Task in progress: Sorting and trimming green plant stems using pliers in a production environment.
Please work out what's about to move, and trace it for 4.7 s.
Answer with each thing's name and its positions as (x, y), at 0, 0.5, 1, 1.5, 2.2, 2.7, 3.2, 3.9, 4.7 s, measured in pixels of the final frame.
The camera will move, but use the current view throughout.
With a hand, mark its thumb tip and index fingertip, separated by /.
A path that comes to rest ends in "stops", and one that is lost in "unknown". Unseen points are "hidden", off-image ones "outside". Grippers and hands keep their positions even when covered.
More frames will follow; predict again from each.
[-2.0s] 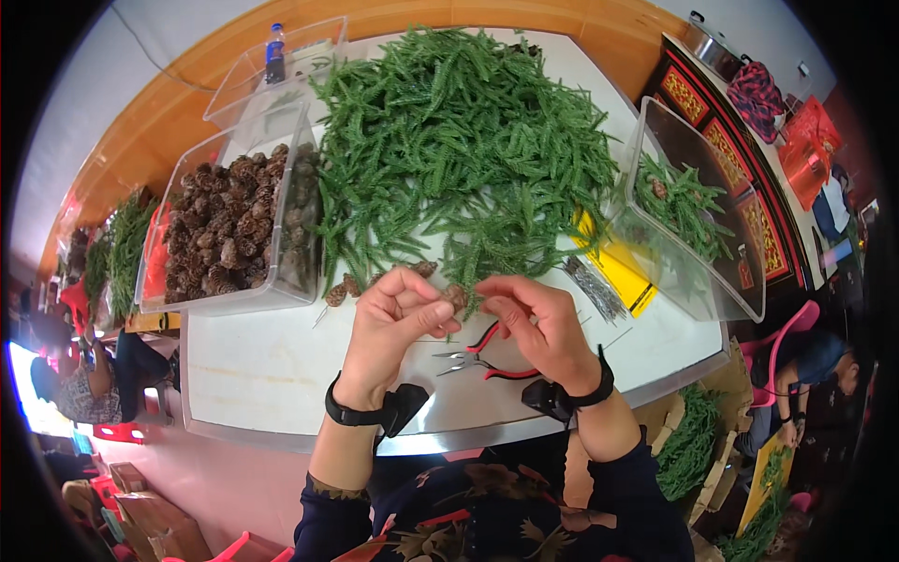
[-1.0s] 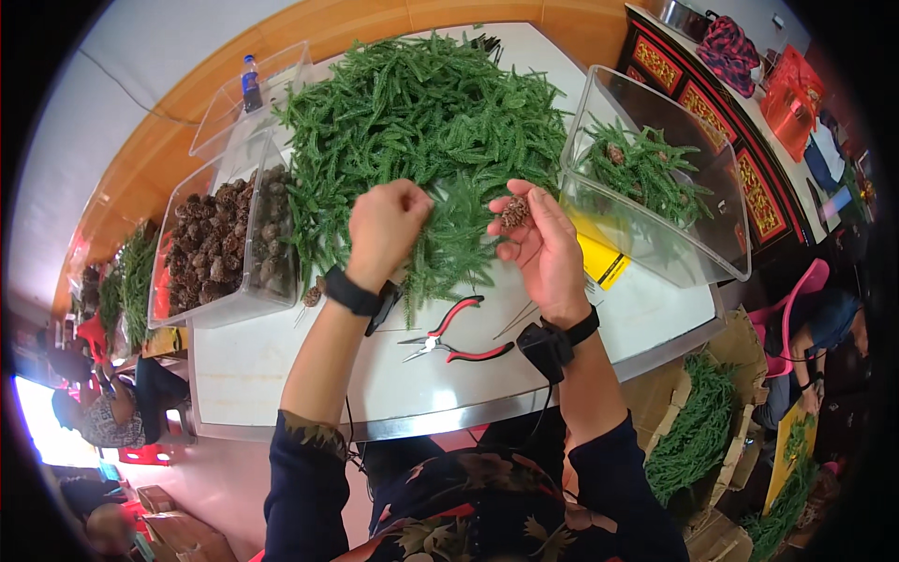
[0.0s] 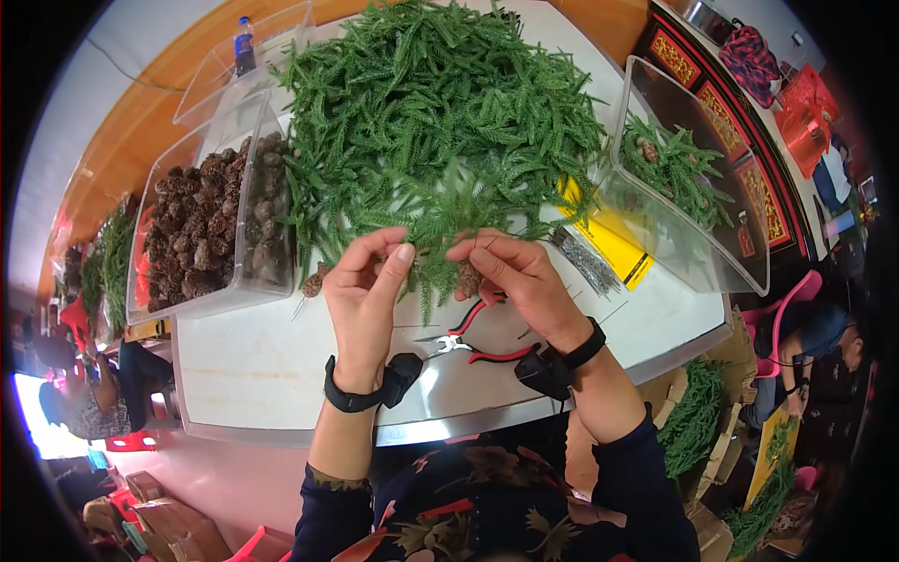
small wired pine cone: (468, 280) (500, 265) (495, 289) (495, 287) (470, 270) (464, 274) hidden hidden (405, 401)
green artificial pine sprig: (438, 225) (445, 251) (453, 257) (454, 257) (442, 263) (454, 256) (406, 318) (390, 359) (410, 370)
left hand: (404, 248)/(399, 235) (402, 244)/(404, 236) (426, 260)/(426, 249) (430, 264)/(428, 250) (425, 261)/(428, 244) (433, 271)/(437, 255) (407, 323)/(396, 319) (376, 360)/(373, 357) (400, 379)/(400, 371)
right hand: (473, 257)/(449, 260) (498, 252)/(474, 248) (460, 283)/(470, 283) (464, 278)/(477, 280) (455, 288)/(474, 264) (449, 291)/(470, 275) (414, 353)/(426, 348) (388, 398)/(400, 387) (428, 395)/(427, 386)

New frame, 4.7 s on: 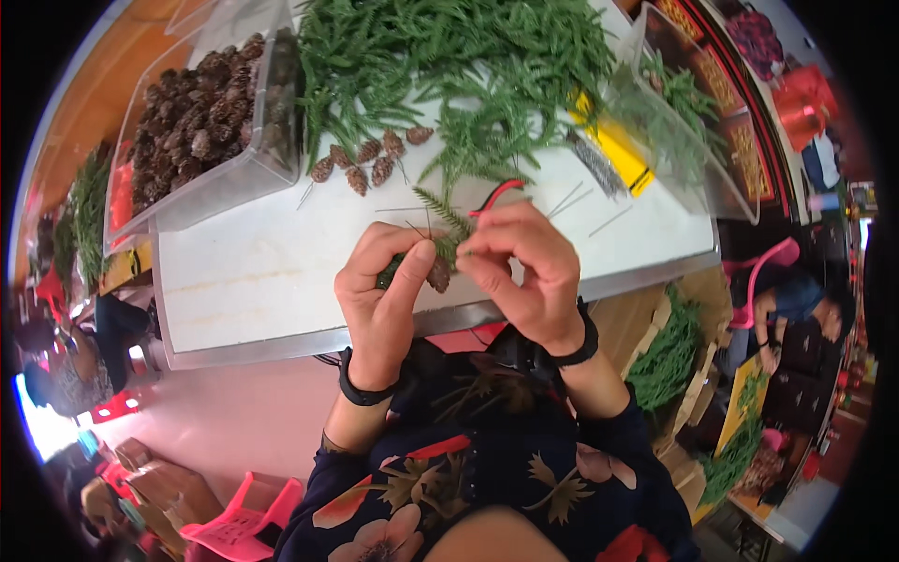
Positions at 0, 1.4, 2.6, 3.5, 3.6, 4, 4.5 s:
green artificial pine sprig: (444, 239) (503, 308) (500, 319) (479, 298) (480, 297) (486, 308) (475, 275)
left hand: (433, 250)/(433, 240) (485, 293)/(487, 297) (479, 296)/(484, 290) (468, 275)/(469, 269) (469, 273)/(471, 266) (476, 282)/(482, 278) (469, 264)/(466, 254)
right hand: (465, 264)/(469, 250) (501, 281)/(493, 270) (505, 283)/(489, 270) (492, 271)/(492, 255) (493, 270)/(494, 253) (501, 272)/(485, 260) (495, 257)/(487, 239)

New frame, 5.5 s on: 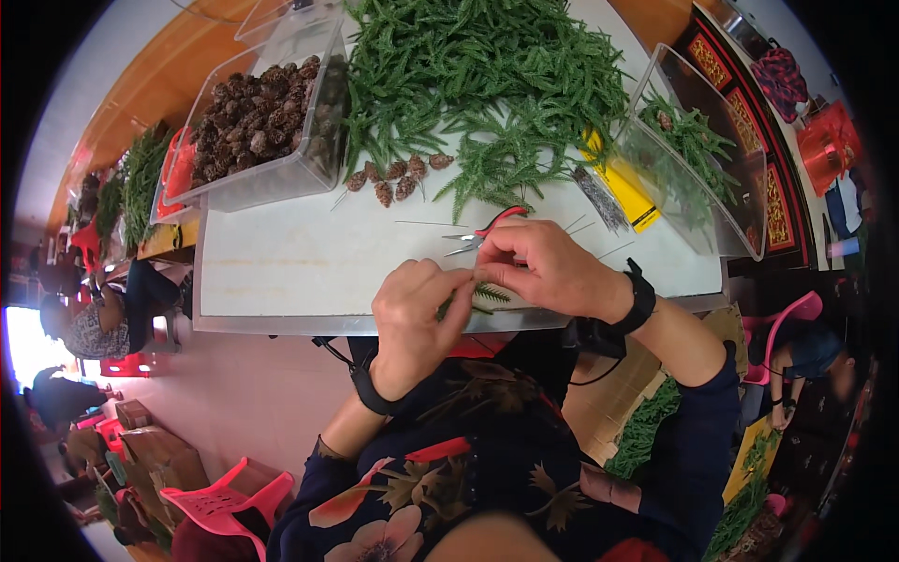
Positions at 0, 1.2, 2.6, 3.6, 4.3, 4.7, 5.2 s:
small wired pine cone: hidden hidden (405, 330) (381, 334) hidden hidden hidden
green artificial pine sprig: (475, 298) (470, 305) (441, 358) (411, 367) (425, 278) (428, 280) (442, 283)
red and black pliers: (483, 237) (483, 237) (484, 284) (455, 285) (467, 271) (467, 271) (471, 260)
left hand: (460, 286)/(462, 275) (465, 296)/(462, 289) (415, 300)/(427, 305) (392, 302)/(402, 326) (409, 269)/(405, 262) (408, 266)/(408, 266) (427, 268)/(430, 263)
right hand: (487, 285)/(485, 270) (485, 273)/(484, 259) (506, 301)/(479, 275) (474, 289)/(454, 272) (481, 295)/(481, 272) (476, 296)/(482, 276) (484, 285)/(497, 264)

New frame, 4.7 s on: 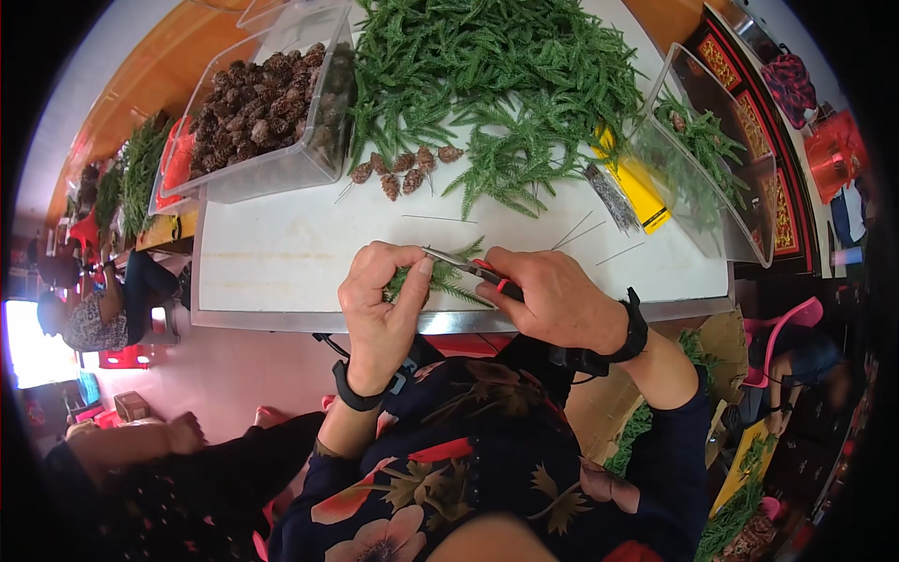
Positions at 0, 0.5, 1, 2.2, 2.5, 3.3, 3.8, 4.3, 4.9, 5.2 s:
green artificial pine sprig: (437, 278) (451, 280) (438, 273) (459, 290) (463, 291) (461, 288) (451, 287) (462, 287) (463, 295) (456, 298)
red and black pliers: (480, 271) (487, 260) (481, 267) (478, 247) (512, 240) (507, 259) (480, 328) (495, 288) stops
left hand: (416, 263)/(416, 263) (435, 265)/(438, 260) (424, 260)/(422, 253) (439, 266)/(444, 252) (437, 257)/(451, 251) (460, 280)/(458, 271) (456, 282)/(454, 271) (451, 279)/(444, 273) (452, 289)/(448, 284) (448, 288)/(443, 281)
right hand: (486, 295)/(492, 274) (493, 284)/(507, 262) (485, 292)/(501, 271) (531, 222)/(539, 222) (548, 236)/(552, 228) (489, 279)/(486, 257) (482, 305)/(476, 293) (496, 319)/(498, 292) stops

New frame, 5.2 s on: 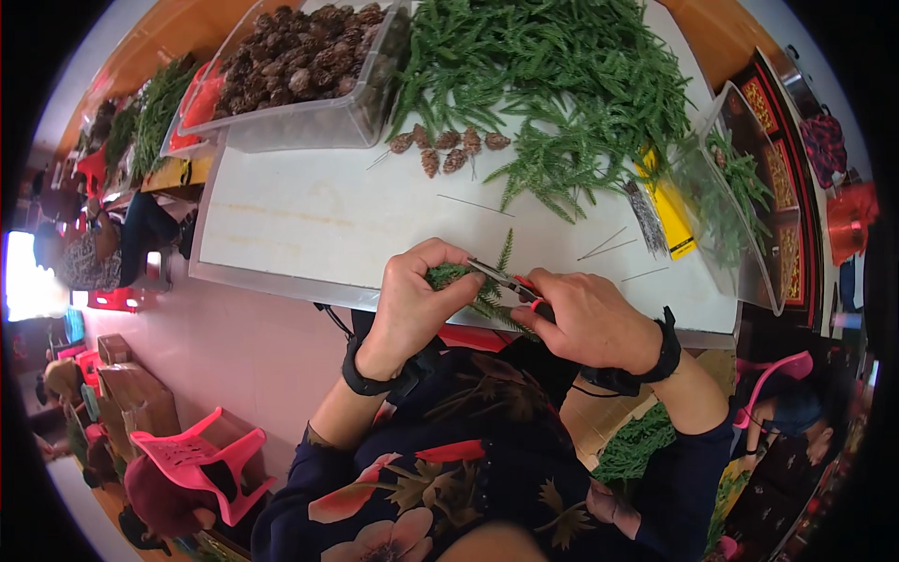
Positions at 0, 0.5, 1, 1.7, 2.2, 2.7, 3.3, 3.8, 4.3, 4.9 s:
green artificial pine sprig: (480, 291) (544, 263) (501, 283) (489, 328) (485, 326) (501, 301) (465, 277) (461, 286) (469, 308) (477, 296)
red and black pliers: (517, 287) (544, 289) (526, 291) (533, 314) (519, 311) (500, 295) (506, 275) (505, 290) (516, 301) (543, 317)
left hand: (474, 279)/(469, 272) (494, 273)/(487, 263) (477, 273)/(472, 264) (478, 309)/(486, 304) (455, 310)/(469, 296) (438, 290)/(445, 285) (449, 273)/(445, 264) (455, 278)/(449, 272) (460, 297)/(466, 281) (474, 295)/(484, 273)
right hand: (522, 319)/(529, 292) (541, 311)/(549, 303) (529, 317)/(547, 303) (535, 343)/(543, 318) (525, 329)/(532, 305) (503, 314)/(516, 295) (506, 309)/(519, 281) (509, 319)/(524, 294) (525, 318)/(537, 291) (541, 335)/(559, 316)

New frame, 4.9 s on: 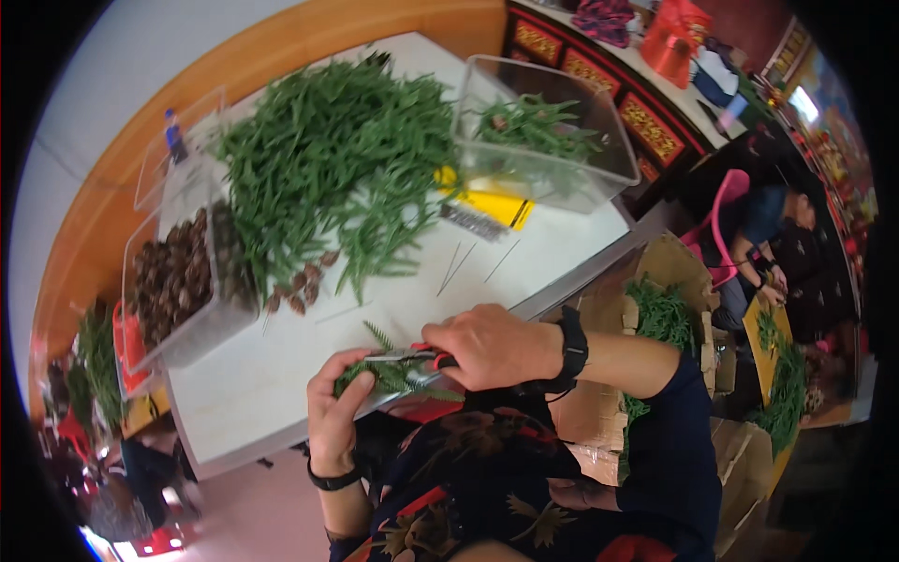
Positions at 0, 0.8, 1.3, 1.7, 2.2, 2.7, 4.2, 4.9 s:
green artificial pine sprig: (386, 372) (560, 95) hidden hidden hidden hidden hidden hidden
red and black pliers: (419, 355) (610, 115) (461, 253) (449, 261) (448, 259) (444, 246) stops
small wired pine cone: (329, 259) (329, 259) (329, 259) (329, 259) (327, 252) (370, 276) (397, 317) (455, 304)
green artificial pine sprig: (358, 263) (358, 263) (358, 263) (358, 263) (358, 263) (358, 263) (358, 263) (381, 243)
left hand: (368, 374)/(368, 355) (332, 293)/(309, 256) (291, 287)/(288, 273) (303, 284)/(312, 272) (321, 261)/(313, 255) (356, 291)/(350, 273) (396, 321)/(396, 312) (373, 268)/(370, 255)
right hand: (440, 368)/(444, 345) (596, 135)/(613, 125) (478, 275)/(485, 244) (462, 284)/(464, 250) (459, 283)/(453, 249) (394, 289)/(386, 269) (396, 301)/(395, 308) (456, 280)/(452, 287)

